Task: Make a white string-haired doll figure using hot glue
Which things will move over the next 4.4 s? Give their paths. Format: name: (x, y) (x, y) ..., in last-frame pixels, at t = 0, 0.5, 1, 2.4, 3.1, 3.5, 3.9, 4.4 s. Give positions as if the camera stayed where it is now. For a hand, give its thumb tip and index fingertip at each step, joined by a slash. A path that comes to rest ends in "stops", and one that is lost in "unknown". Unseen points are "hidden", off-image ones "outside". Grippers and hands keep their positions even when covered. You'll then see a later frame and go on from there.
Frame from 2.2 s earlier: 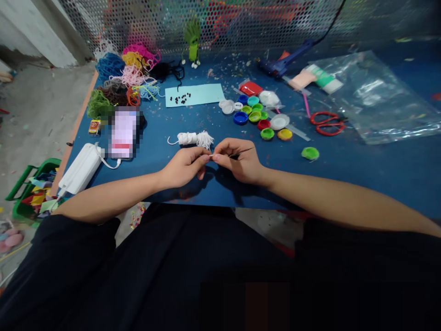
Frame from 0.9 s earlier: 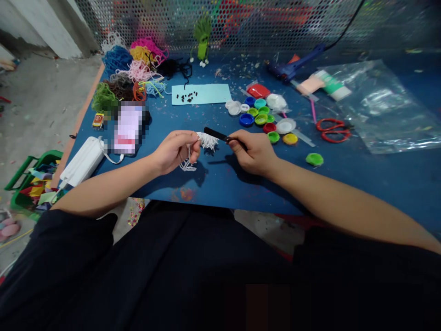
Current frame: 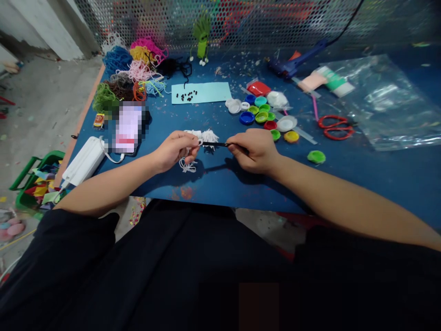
white string-haired doll: (201, 136) (201, 136) (201, 136) (201, 136) (201, 136) (196, 119) (215, 135) (212, 139)
flat metal blade: (219, 144) (216, 146) (232, 139) (214, 165) stops
loose length of white yarn: (188, 165) (188, 165) (198, 170) (190, 166) stops
short snippet of white yarn: hidden hidden (214, 157) (223, 143) (219, 146) (219, 146) (219, 144) hidden
left hand: (202, 145)/(192, 153) (206, 151)/(198, 157) (211, 161)/(196, 168) (203, 147)/(200, 147) (195, 140)/(197, 132) (189, 128)/(190, 113) (209, 143)/(210, 130) (215, 148)/(209, 136)
right hand: (226, 148)/(225, 150) (224, 151)/(221, 155) (235, 145)/(227, 151) (225, 147)/(226, 152) (221, 150)/(222, 155) (220, 149)/(222, 153) (221, 147)/(220, 153) (221, 142)/(220, 148)

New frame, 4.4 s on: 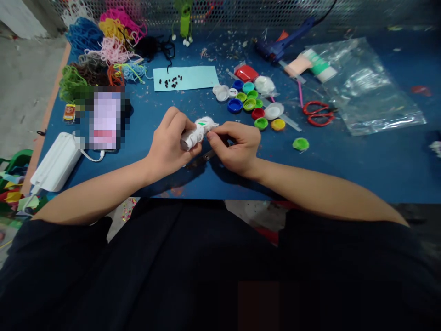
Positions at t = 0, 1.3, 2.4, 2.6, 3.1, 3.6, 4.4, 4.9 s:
white string-haired doll: (198, 131) (198, 132) (206, 145) (206, 144) (206, 144) (200, 133) (154, 94) (93, 111)
loose length of white yarn: (175, 163) (175, 163) (175, 163) (175, 163) (175, 163) (175, 163) (169, 160) outside
left hand: (202, 141)/(195, 128) (201, 148)/(192, 133) (201, 163)/(200, 152) (199, 161)/(200, 149) (199, 162)/(196, 149) (195, 150)/(188, 134) (162, 101)/(149, 77) (157, 146)/(139, 124)
right hand: (208, 134)/(207, 141) (209, 138)/(214, 139) (208, 161)/(213, 125) (212, 157)/(213, 124) (210, 159)/(213, 123) (212, 163)/(216, 121) (177, 162)/(171, 164) outside

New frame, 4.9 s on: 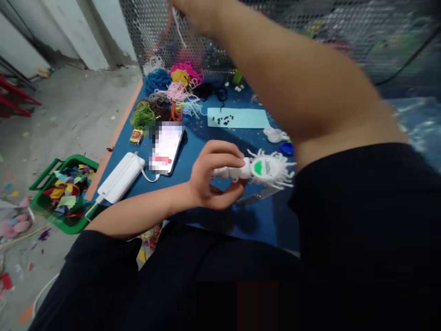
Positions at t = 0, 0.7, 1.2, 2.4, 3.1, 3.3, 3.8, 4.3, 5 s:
white string-haired doll: (254, 168) (224, 135) (262, 153) (261, 151) (257, 155) (260, 155) (258, 157) (252, 150) (250, 152)
left hand: (246, 185)/(240, 166) (222, 145)/(212, 130) (246, 169)/(254, 154) (233, 147)/(231, 153) (249, 164)/(238, 162) (255, 166)/(238, 167) (243, 164)/(236, 165) (254, 174)/(240, 157) (253, 171)/(247, 160)
right hand: (167, 17)/(165, 22) (295, 78)/(299, 74) (253, 162)/(245, 165) (258, 168)/(251, 159) (255, 174)/(248, 156) (256, 174)/(249, 153) (260, 173)/(246, 154) (251, 167)/(250, 155) (264, 164)/(256, 158)

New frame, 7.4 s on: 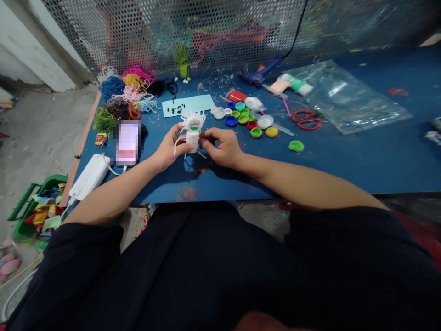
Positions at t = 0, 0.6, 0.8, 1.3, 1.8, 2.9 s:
left hand: (195, 148)/(189, 131) (192, 142)/(192, 135) (196, 144)/(194, 137) (193, 140)/(192, 135) (197, 147)/(193, 139) (196, 140)/(195, 137)
right hand: (199, 142)/(199, 143) (207, 132)/(206, 141) (196, 143)/(197, 138) (210, 123)/(207, 137) (199, 148)/(204, 115) (246, 56)/(244, 68)

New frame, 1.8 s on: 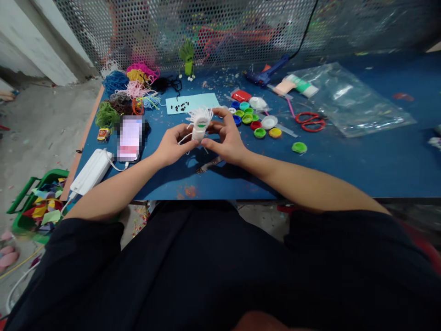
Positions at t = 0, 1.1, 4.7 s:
white string-haired doll: (200, 127) (195, 129) (206, 3)
blue hot glue gun: (265, 73) (265, 73) outside
left hand: (201, 144)/(196, 137) (200, 137)/(199, 135) (216, 14)/(195, 40)
right hand: (203, 146)/(209, 112) (253, 54)/(250, 66) outside

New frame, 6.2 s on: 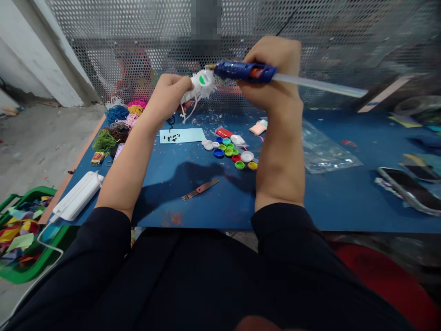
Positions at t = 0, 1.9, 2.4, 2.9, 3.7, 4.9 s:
white string-haired doll: (199, 85) (184, 79) (176, 65) (187, 72) (188, 75) (185, 79)
blue hot glue gun: (244, 71) hidden (244, 66) (239, 73) (238, 75) (280, 54)
left hand: (194, 87)/(190, 98) (181, 85)/(174, 96) (176, 70)/(171, 83) (186, 89)/(186, 96) (185, 84)/(180, 95) (182, 84)/(178, 96)

